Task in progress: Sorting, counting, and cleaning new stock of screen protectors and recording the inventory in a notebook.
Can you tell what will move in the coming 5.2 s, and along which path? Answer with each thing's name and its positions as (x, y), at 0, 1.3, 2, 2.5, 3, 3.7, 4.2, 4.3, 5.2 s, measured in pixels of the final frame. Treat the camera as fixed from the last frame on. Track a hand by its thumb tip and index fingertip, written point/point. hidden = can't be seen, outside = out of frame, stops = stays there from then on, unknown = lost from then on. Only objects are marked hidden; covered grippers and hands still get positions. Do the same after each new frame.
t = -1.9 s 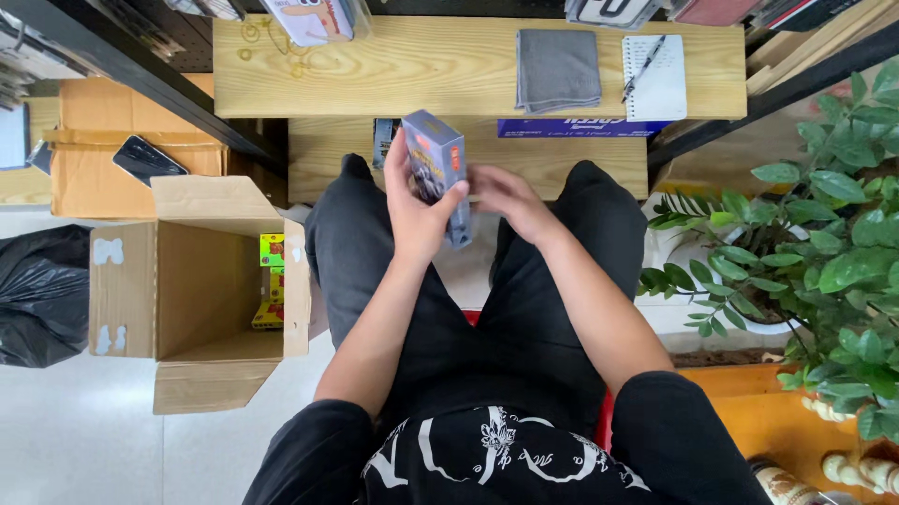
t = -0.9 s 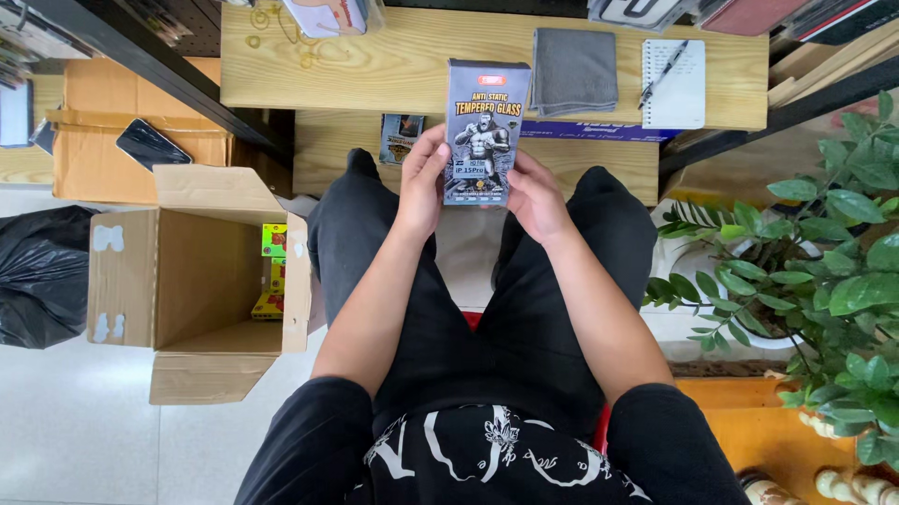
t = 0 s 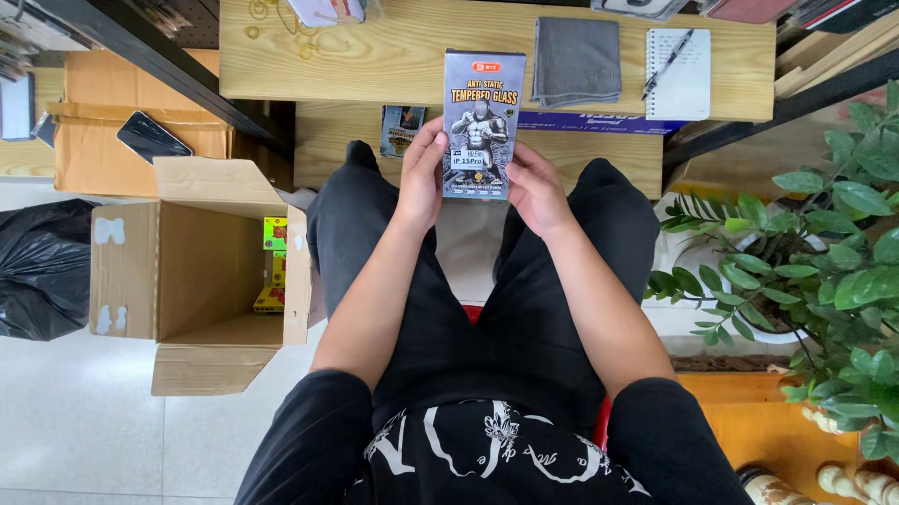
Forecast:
stack of tempered glass screen protector packs: (480, 125) (480, 125) (480, 125) (474, 128) (449, 96) (445, 70) stops
small white spiral notebook: (678, 74) (678, 74) (678, 74) (678, 74) (678, 74) (678, 74) (678, 74) (678, 74) (549, 132)
clear pen with black grip: (669, 63) (669, 63) (669, 63) (669, 63) (669, 63) (669, 63) (728, 142) (684, 160) (567, 227)
left hand: (441, 133)/(454, 116) (443, 135)/(458, 116) (443, 134)/(457, 118) (442, 132)/(456, 125) (418, 95)/(433, 101) (418, 73)/(395, 71) (393, 75)/(401, 67) (388, 77)/(397, 68) (525, 111)/(545, 102)
right hand: (506, 164)/(494, 138) (504, 163)/(493, 138) (504, 162)/(493, 139) (503, 158)/(488, 143) (617, 113)/(631, 90) (660, 117)/(661, 99) (754, 113)/(742, 118) (703, 108)/(690, 131) (560, 180)/(547, 199)

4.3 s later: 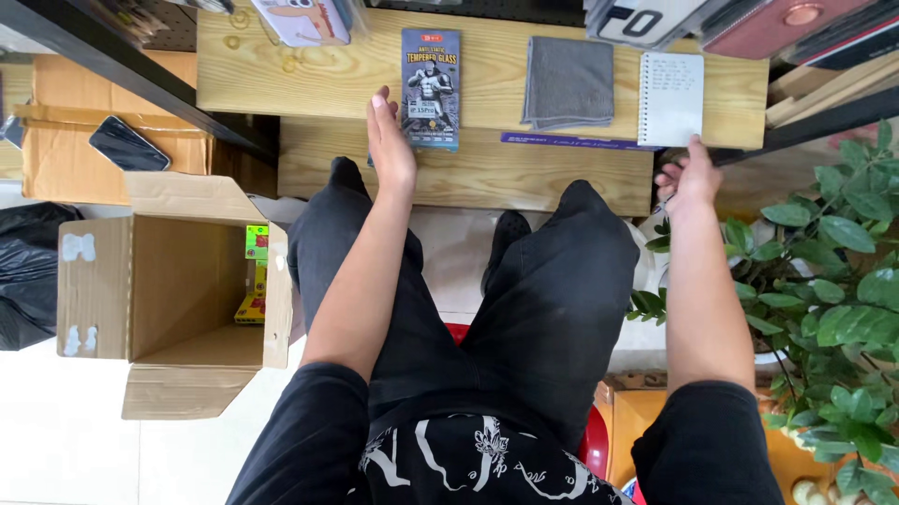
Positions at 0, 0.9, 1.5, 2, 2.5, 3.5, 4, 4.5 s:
small white spiral notebook: (671, 100) (540, 154) (510, 155) (491, 170) (468, 157) (500, 173) (500, 184) hidden
clear pen with black grip: (674, 188) (556, 272) (574, 120) (538, 110) (540, 101) (548, 128) (528, 153) (509, 155)
left hand: (374, 101)/(385, 88) (515, 152)/(536, 142) (458, 122)/(522, 102) (440, 101)/(498, 96) (416, 97)/(475, 88) (445, 110)/(502, 113) (430, 122)/(492, 127) unknown
right hand: (694, 136)/(682, 158) (550, 218)/(536, 235) (677, 89)/(609, 124) (565, 121)/(544, 120) (553, 122)/(527, 114) (529, 125)/(541, 138) (486, 151)/(497, 157) (476, 153)/(488, 160)

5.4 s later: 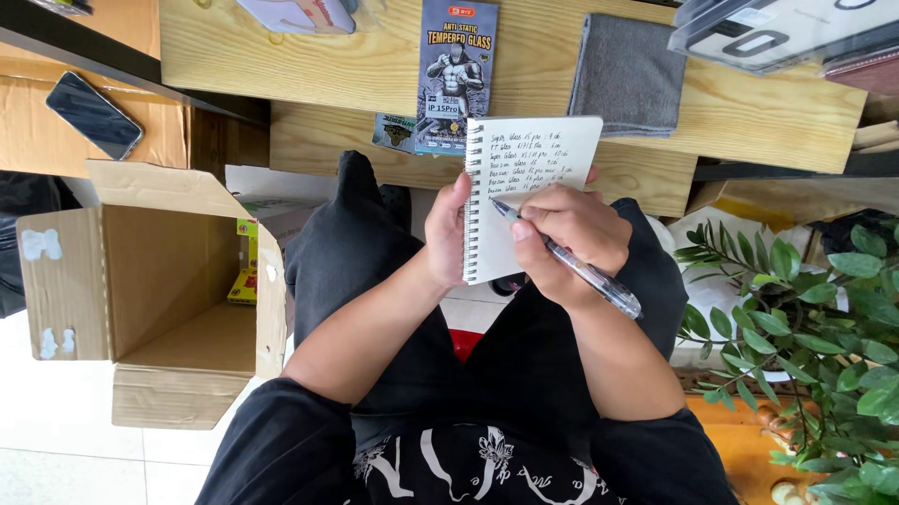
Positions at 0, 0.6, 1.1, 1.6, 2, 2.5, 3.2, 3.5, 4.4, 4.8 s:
clear pen with black grip: (566, 257) (569, 257) (574, 258) (573, 259) (581, 259) (623, 250) (608, 253) (605, 253) (593, 258) (634, 236)
right hand: (513, 216)/(525, 223) (520, 212)/(530, 227) (524, 216)/(535, 226) (520, 217)/(532, 229) (529, 214)/(541, 229) (573, 217)/(565, 217) (540, 221)/(549, 221) (540, 221)/(548, 224) (532, 216)/(545, 232) (574, 210)/(584, 232)

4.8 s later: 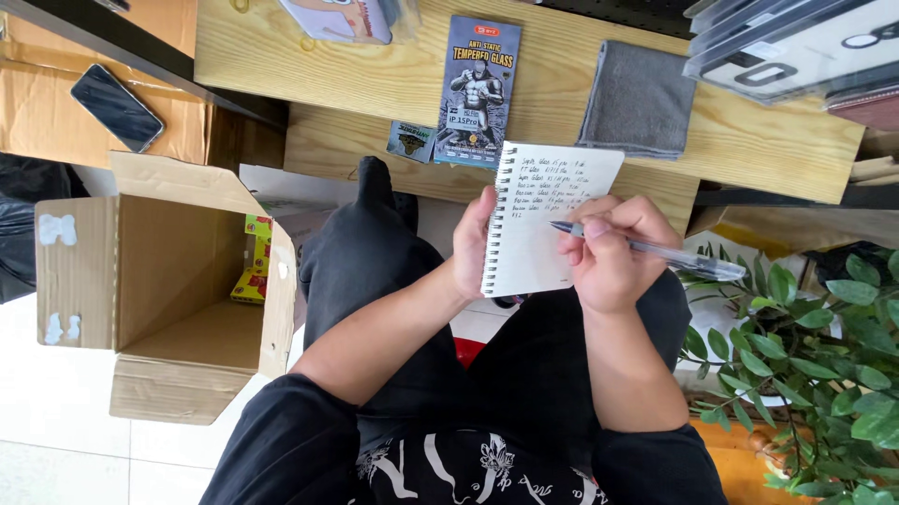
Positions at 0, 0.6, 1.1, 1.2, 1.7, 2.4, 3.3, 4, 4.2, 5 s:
clear pen with black grip: (646, 247) (619, 270) (610, 273) (608, 272) (606, 266) (621, 263) (599, 269) (605, 267) (607, 264) (613, 266)
left hand: (494, 186)/(567, 182) (475, 177)/(556, 172) (482, 161)/(572, 157) (479, 163)/(569, 158) (484, 171)/(561, 166) (491, 170)/(576, 177) (491, 172)/(566, 176) stops
right hand: (589, 219)/(597, 241) (558, 231)/(565, 242) (554, 231)/(565, 240) (551, 229)/(563, 238) (555, 218)/(566, 233) (564, 223)/(576, 240) (556, 221)/(562, 235) (560, 218)/(567, 236) (561, 215)/(567, 236) (569, 212)/(579, 242)

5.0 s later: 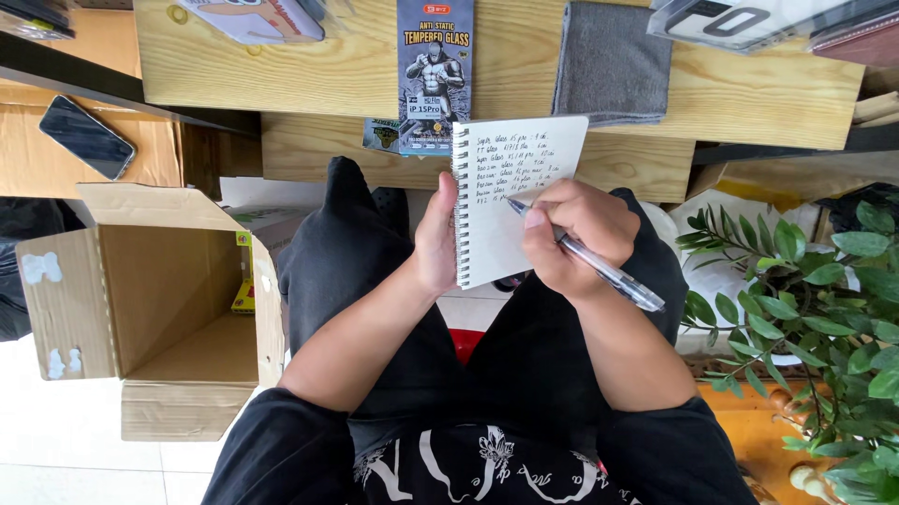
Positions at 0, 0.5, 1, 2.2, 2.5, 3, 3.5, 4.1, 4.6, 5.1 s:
small white spiral notebook: (514, 201) (507, 196) (506, 197) (505, 195) (504, 195) (507, 195) (505, 195) (507, 195) (497, 178) (498, 175)
clear pen with black grip: (584, 252) (586, 251) (585, 251) (593, 247) (593, 247) (596, 245) (596, 243) (599, 247) (622, 213) (566, 156)
left hand: (450, 169)/(529, 154) (442, 164)/(523, 149) (441, 162)/(523, 148) (438, 157)/(518, 147) (437, 157)/(517, 146) (436, 157)/(516, 146) (439, 156)/(520, 146) (438, 155)/(522, 146) (436, 138)/(513, 128) (451, 127)/(519, 129)
right hand: (531, 200)/(548, 230) (531, 203)/(545, 224) (529, 205)/(543, 223) (537, 197)/(552, 221) (539, 195)/(553, 221) (541, 191)/(556, 222) (545, 192)/(564, 223) (544, 194)/(561, 223) (589, 175)/(588, 160) (548, 122)/(553, 149)

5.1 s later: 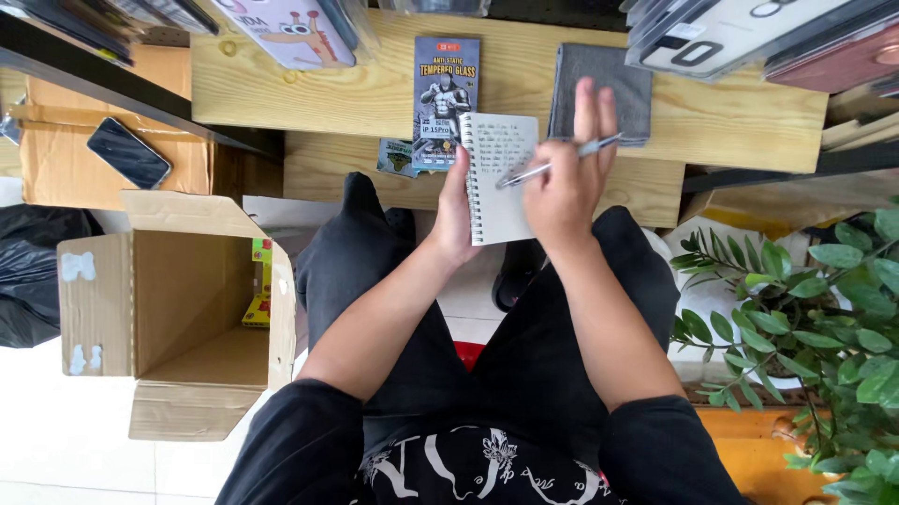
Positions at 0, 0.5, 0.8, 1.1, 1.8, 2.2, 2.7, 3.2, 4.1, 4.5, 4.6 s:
stack of tempered glass screen protector packs: (444, 102) (444, 102) (444, 102) (444, 102) (444, 102) (448, 102) (488, 125) (483, 147) (474, 168) (461, 171) (461, 170)
small white spiral notebook: (500, 178) (614, 156) (711, 127) (699, 107) stops
clear pen with black grip: (559, 161) (680, 186) (757, 147) (743, 134) (709, 107) (705, 122) stops
left hand: (460, 139)/(519, 143) (514, 157)/(519, 135) (522, 169)/(528, 154) (513, 170)/(521, 156) (422, 119)/(399, 98) (432, 138)/(408, 118) (474, 175)/(462, 143) (470, 196)/(454, 163) (479, 233)/(476, 187) (463, 215)/(458, 178) (460, 215)/(457, 180)
right hand: (544, 134)/(548, 156) (648, 161)/(644, 165) (735, 132)/(736, 135) (730, 135)/(738, 112) (698, 132)/(720, 116) (506, 176)/(511, 163) (507, 163)/(508, 165) (508, 180)/(511, 191) (503, 194)/(504, 176) (492, 212)/(493, 175) (495, 212)/(494, 175)

